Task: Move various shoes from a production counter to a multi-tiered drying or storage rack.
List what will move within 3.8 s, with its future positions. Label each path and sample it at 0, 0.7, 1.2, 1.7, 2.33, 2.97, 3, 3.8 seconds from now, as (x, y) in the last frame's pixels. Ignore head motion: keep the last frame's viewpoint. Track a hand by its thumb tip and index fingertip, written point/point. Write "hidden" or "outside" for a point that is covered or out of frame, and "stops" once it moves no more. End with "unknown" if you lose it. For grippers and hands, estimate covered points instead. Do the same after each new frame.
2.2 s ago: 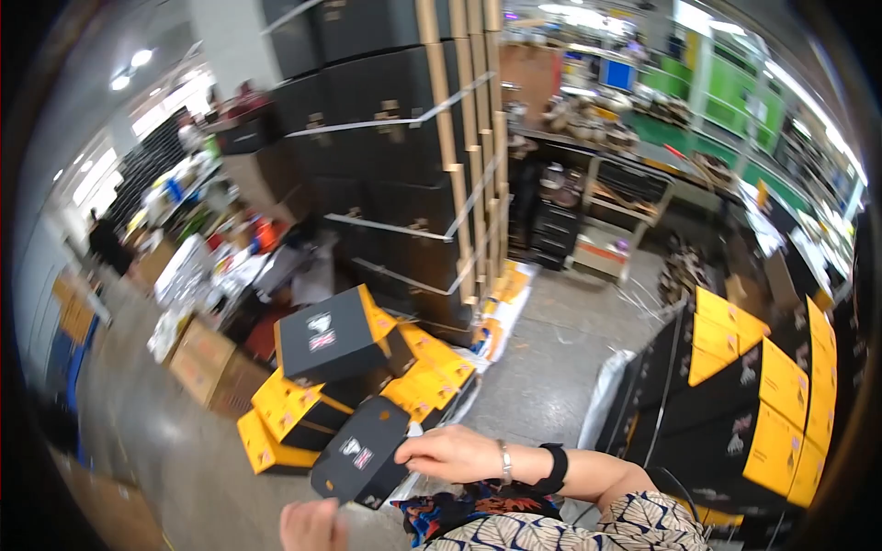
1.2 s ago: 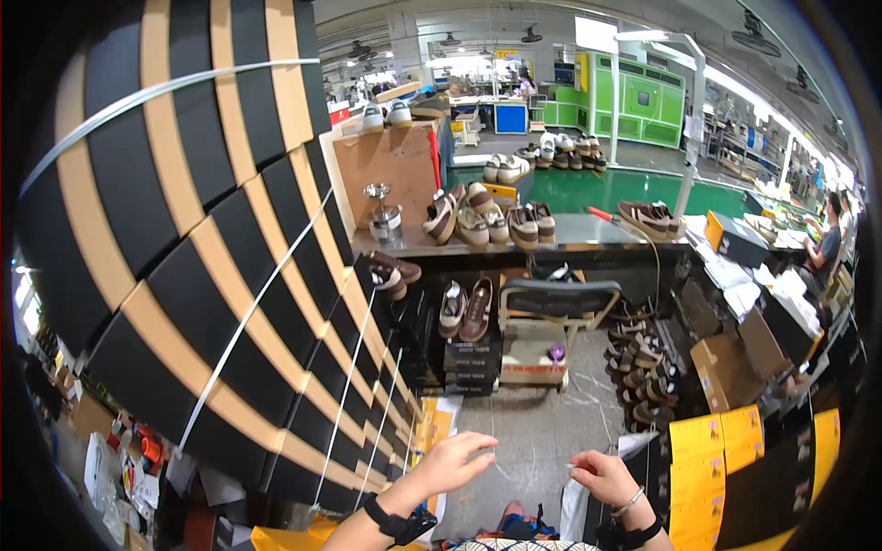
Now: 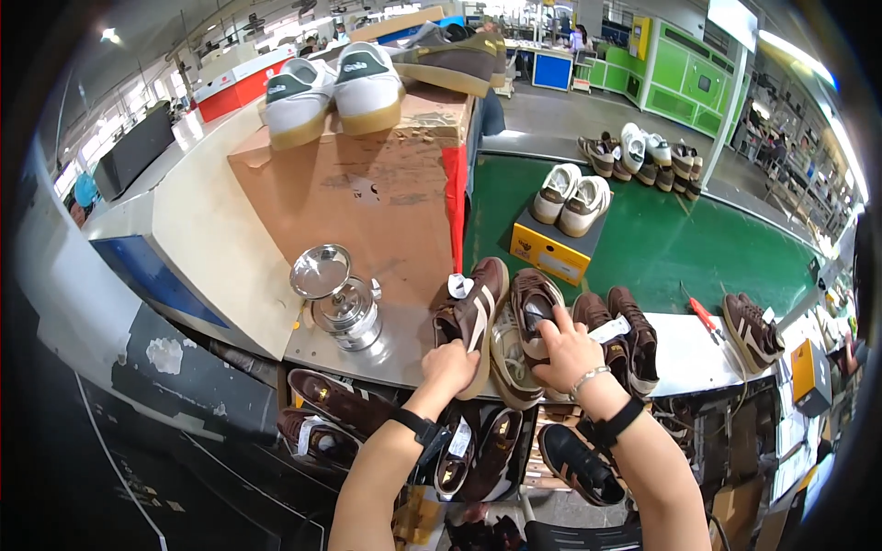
pair of brown sneakers with cream stripes: (493, 314) (524, 321) (492, 344) (483, 372) (421, 452) (575, 440) (589, 444) hidden
pair of brown sneakers with cream stripes: (617, 337) (617, 337) (617, 337) (617, 337) (610, 345) (742, 467) (749, 486) hidden
left hand: (476, 356)/(457, 356) (506, 357)/(483, 348) (439, 377)/(430, 364) (426, 418)/(428, 401) (384, 518)/(370, 522) (478, 478)/(468, 466) (494, 477)/(484, 465) unknown
right hand: (545, 361)/(546, 330) (565, 381)/(568, 357) (566, 322)/(565, 303) (494, 377)/(491, 324) (617, 396)/(613, 381) (707, 538)/(714, 524) outside unknown

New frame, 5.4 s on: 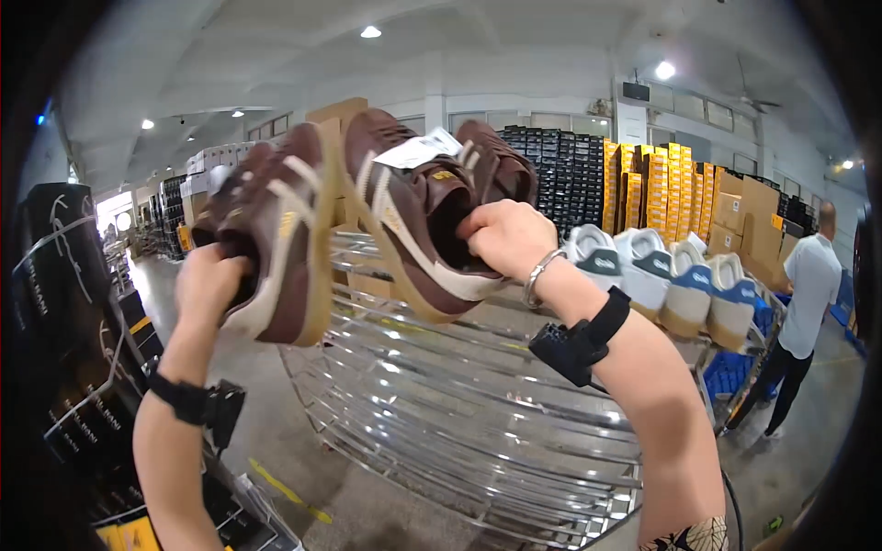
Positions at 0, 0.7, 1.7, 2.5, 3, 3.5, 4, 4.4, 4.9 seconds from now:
pair of brown sneakers with cream stripes: (269, 234) (429, 258) hidden hidden hidden hidden hidden hidden hidden
pair of brown sneakers with cream stripes: (434, 207) (488, 247) hidden hidden hidden hidden hidden hidden hidden
left hand: (240, 264)/(232, 259) (413, 206)/(409, 205) outside unknown
right hand: (484, 235)/(463, 234) (500, 228)/(511, 230) outside unknown

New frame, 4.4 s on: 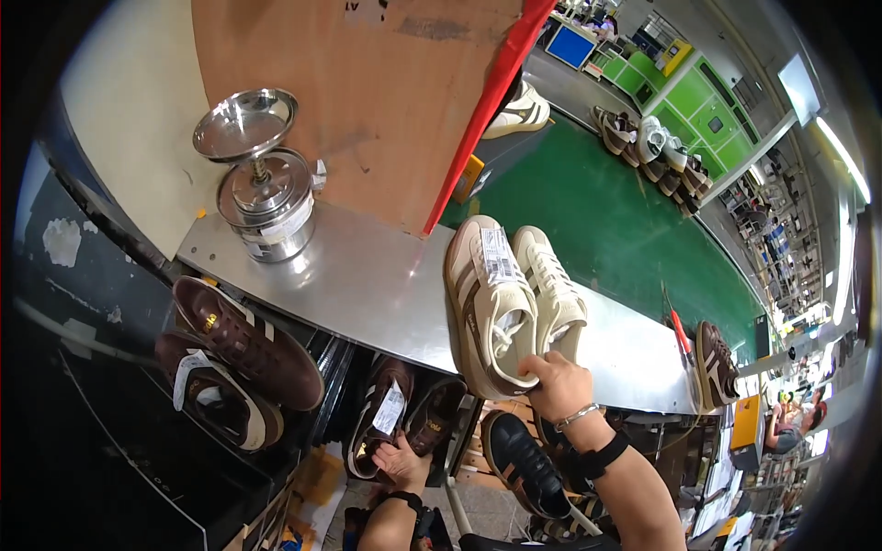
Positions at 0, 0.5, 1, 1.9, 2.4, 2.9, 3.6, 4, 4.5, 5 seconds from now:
pair of cream sneakers with brown stripes: (513, 303) (644, 386) (708, 514) outside hidden hidden hidden hidden hidden hidden
pair of brown sneakers with cream stripes: (404, 419) (395, 428) (429, 482) (669, 480) (697, 504) (696, 505) hidden hidden hidden hidden
left hand: (431, 454)/(400, 432) (412, 470)/(378, 442) (409, 531)/(380, 487) outside/(622, 513) outside/(650, 527) outside/(641, 536) outside unknown
right hand: (540, 386)/(529, 374) (648, 494)/(648, 489) outside outside unknown

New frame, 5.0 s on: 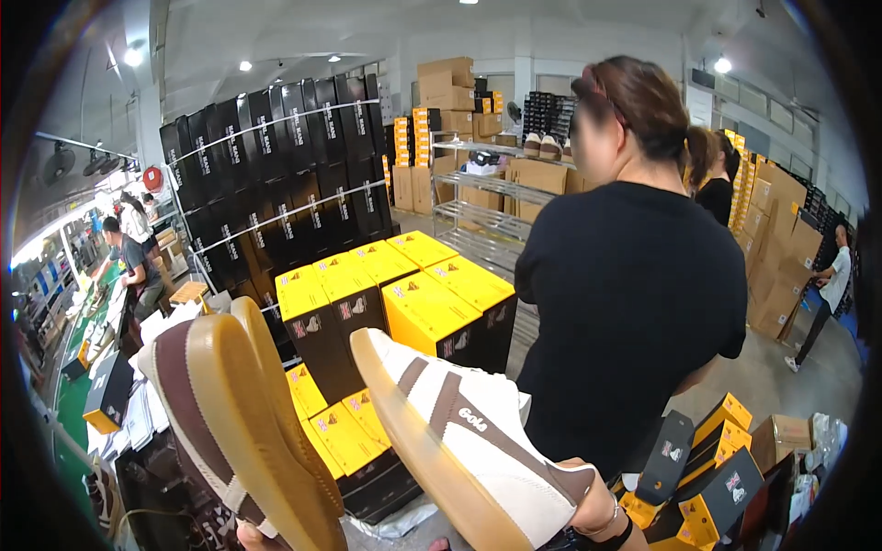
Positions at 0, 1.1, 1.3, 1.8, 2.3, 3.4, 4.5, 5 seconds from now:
pair of cream sneakers with brown stripes: (469, 441) (647, 296) (651, 284) (630, 241) (580, 191) (507, 135) (506, 137) hidden
pair of brown sneakers with cream stripes: (241, 427) (529, 226) (550, 211) (559, 175) (530, 165) (475, 123) (483, 129) hidden
left hand: (241, 499)/(246, 475) (506, 295)/(489, 286) (537, 275)/(519, 265) (562, 220)/(541, 212) (522, 197)/(506, 192) (476, 128)/(463, 131) (491, 203)/(486, 205) (587, 275)/(587, 278)
right hand: (535, 518)/(525, 480) (671, 332)/(669, 314) (670, 309)/(670, 297) (648, 250)/(646, 245) (600, 203)/(596, 194) (506, 137)/(506, 136) (507, 193)/(508, 192) (599, 269)/(603, 268)

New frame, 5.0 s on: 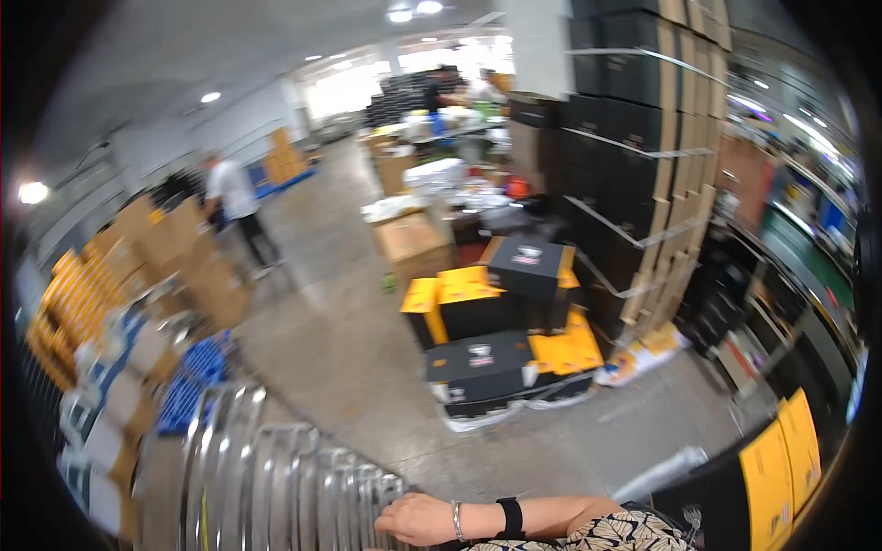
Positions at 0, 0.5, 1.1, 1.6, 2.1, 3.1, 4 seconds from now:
pair of black sneakers with tan stripes: hidden hidden hidden (786, 283) (786, 283) (774, 312) (794, 271)
left hand: outside (527, 395)/(522, 401) (686, 319)/(678, 330) (745, 314)/(745, 318) (755, 278)/(752, 280) (747, 243)/(741, 243) (717, 222)/(704, 226)
right hand: (397, 535)/(386, 529) (535, 392)/(529, 383) (679, 324)/(677, 317) (746, 314)/(748, 315) (793, 285)/(792, 286) (781, 334)/(775, 332) (805, 286)/(802, 286)

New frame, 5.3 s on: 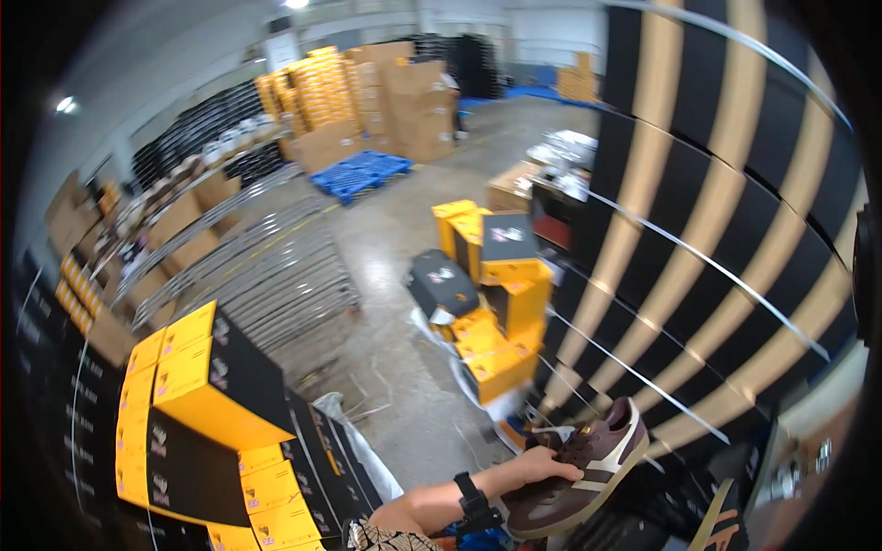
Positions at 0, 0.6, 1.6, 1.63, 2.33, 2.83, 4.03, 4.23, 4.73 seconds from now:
pair of black sneakers with tan stripes: (721, 523) (452, 303) (263, 175) (263, 175) (276, 158) hidden hidden hidden hidden
pair of brown sneakers with cream stripes: (579, 468) (327, 294) (217, 204) (218, 203) (252, 191) hidden hidden hidden hidden
left hand: (580, 473)/(566, 472) (327, 291)/(332, 299) (228, 199)/(216, 210) (230, 197)/(217, 208) (253, 181)/(244, 189) (331, 224)/(329, 224) (467, 509)/(476, 519) outside outside
right hand: outside (467, 337)/(463, 311) (276, 183)/(273, 183) (276, 181)/(273, 182) (274, 175)/(272, 172) (368, 274)/(366, 273) (430, 531)/(434, 532) outside outside

